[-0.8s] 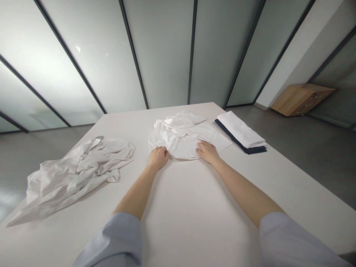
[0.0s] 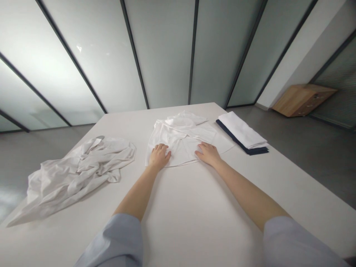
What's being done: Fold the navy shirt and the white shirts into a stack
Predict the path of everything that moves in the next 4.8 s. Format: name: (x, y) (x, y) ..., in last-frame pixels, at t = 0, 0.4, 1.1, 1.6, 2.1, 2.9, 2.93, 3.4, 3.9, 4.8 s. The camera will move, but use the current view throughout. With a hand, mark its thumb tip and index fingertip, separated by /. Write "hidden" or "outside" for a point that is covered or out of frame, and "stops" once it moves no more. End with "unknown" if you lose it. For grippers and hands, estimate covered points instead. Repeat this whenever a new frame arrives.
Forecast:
white collared shirt: (184, 139) (183, 141) (183, 146) (177, 149) (174, 153) (178, 153) (179, 153) (178, 157) (185, 156) (184, 171)
left hand: (169, 152)/(168, 148) (170, 151)/(166, 151) (169, 153)/(165, 147) (178, 160)/(183, 153) unknown
right hand: (197, 152)/(198, 148) (197, 149)/(200, 152) (203, 149)/(201, 148) (184, 159)/(182, 161) (193, 154)/(193, 150) (198, 150)/(198, 147) (197, 150)/(196, 145) (191, 140)/(188, 142) unknown

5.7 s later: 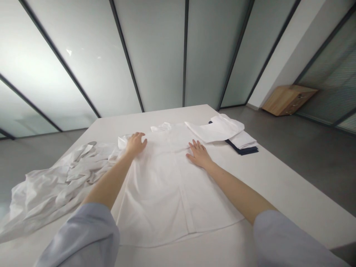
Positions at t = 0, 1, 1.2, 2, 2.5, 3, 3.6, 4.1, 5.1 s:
left hand: (144, 140)/(143, 135) (162, 137)/(159, 135) (162, 133)/(157, 136) (167, 141)/(165, 140) (164, 152)/(158, 145) (163, 152)/(158, 147) (161, 157)/(160, 152) (155, 153)/(156, 153) (156, 154)/(157, 153)
right hand: (187, 154)/(189, 144) (187, 155)/(189, 151) (187, 155)/(189, 151) (184, 152)/(186, 144) (183, 152)/(186, 144) (186, 152)/(188, 145) (188, 153)/(189, 147) (188, 153)/(189, 146) (197, 142)/(197, 138)

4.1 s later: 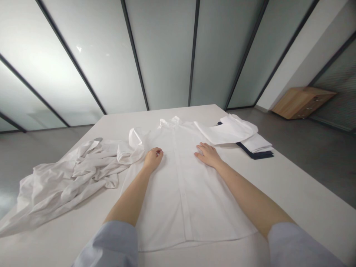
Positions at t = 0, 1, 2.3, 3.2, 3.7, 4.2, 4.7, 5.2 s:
left hand: (161, 153)/(162, 152) (163, 154)/(164, 152) (172, 160)/(167, 147) (172, 142)/(172, 143) (160, 160)/(161, 155) (159, 160)/(155, 153) (168, 160)/(164, 151) (168, 160)/(164, 152)
right hand: (196, 154)/(196, 147) (206, 143)/(205, 139) (190, 167)/(186, 160) (215, 144)/(210, 146) (214, 144)/(210, 147) (209, 147)/(207, 147) (196, 159)/(193, 154) (196, 159)/(193, 154)

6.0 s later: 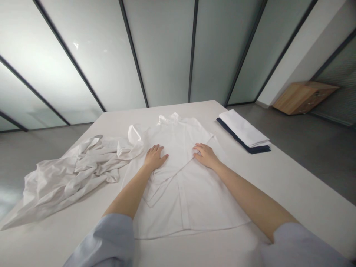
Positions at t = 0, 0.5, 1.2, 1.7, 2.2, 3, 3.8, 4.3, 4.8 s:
left hand: (167, 155)/(163, 148) (166, 155)/(162, 147) (158, 140)/(157, 133) (147, 136)/(143, 134) (137, 127)/(133, 128) (137, 149)/(131, 141) (161, 127)/(162, 121) (163, 153)/(165, 147) (163, 153)/(164, 146)
right hand: (194, 155)/(192, 150) (195, 154)/(192, 150) (196, 151)/(194, 150) (196, 151)/(193, 152) (196, 151)/(193, 152) (195, 151)/(193, 152) (196, 151)/(194, 152) (193, 153)/(192, 149) (211, 142)/(212, 138)

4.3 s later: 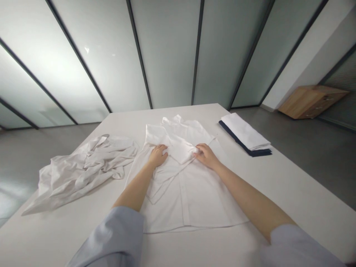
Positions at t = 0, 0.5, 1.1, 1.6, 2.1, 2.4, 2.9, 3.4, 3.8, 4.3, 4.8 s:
left hand: (166, 153)/(167, 148) (166, 154)/(166, 146) (164, 152)/(162, 147) (162, 151)/(159, 146) (152, 147)/(145, 140) (155, 150)/(157, 142) (155, 148)/(158, 145) (145, 145)/(148, 141) (161, 147)/(159, 143) (163, 150)/(159, 144) (166, 155)/(160, 147)
right hand: (194, 154)/(194, 150) (213, 144)/(214, 140) (204, 151)/(201, 144) (218, 142)/(220, 140) (220, 144)/(222, 136) (218, 141)/(213, 139) (222, 167)/(219, 162) (220, 172)/(217, 168) (207, 156)/(204, 151) (203, 159)/(204, 150) (206, 164)/(205, 155)

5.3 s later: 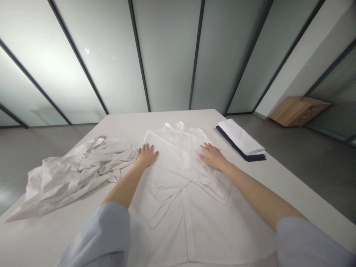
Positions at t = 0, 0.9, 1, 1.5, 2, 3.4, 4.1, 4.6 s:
white collared shirt: (184, 191) (187, 200) (187, 201) (187, 207) (185, 204) (183, 201) (182, 179) (180, 164)
left hand: (157, 152)/(152, 146) (165, 147)/(162, 140) (166, 149)/(163, 143) (165, 148)/(163, 141) (165, 143)/(166, 140) (185, 167)/(178, 155) (179, 152)/(176, 144) (176, 164)/(172, 154)
right hand: (201, 156)/(201, 148) (198, 147)/(197, 142) (195, 149)/(195, 143) (197, 145)/(196, 145) (193, 140)/(191, 139) (180, 148)/(183, 141) (177, 162)/(181, 152) (180, 149)/(182, 141)

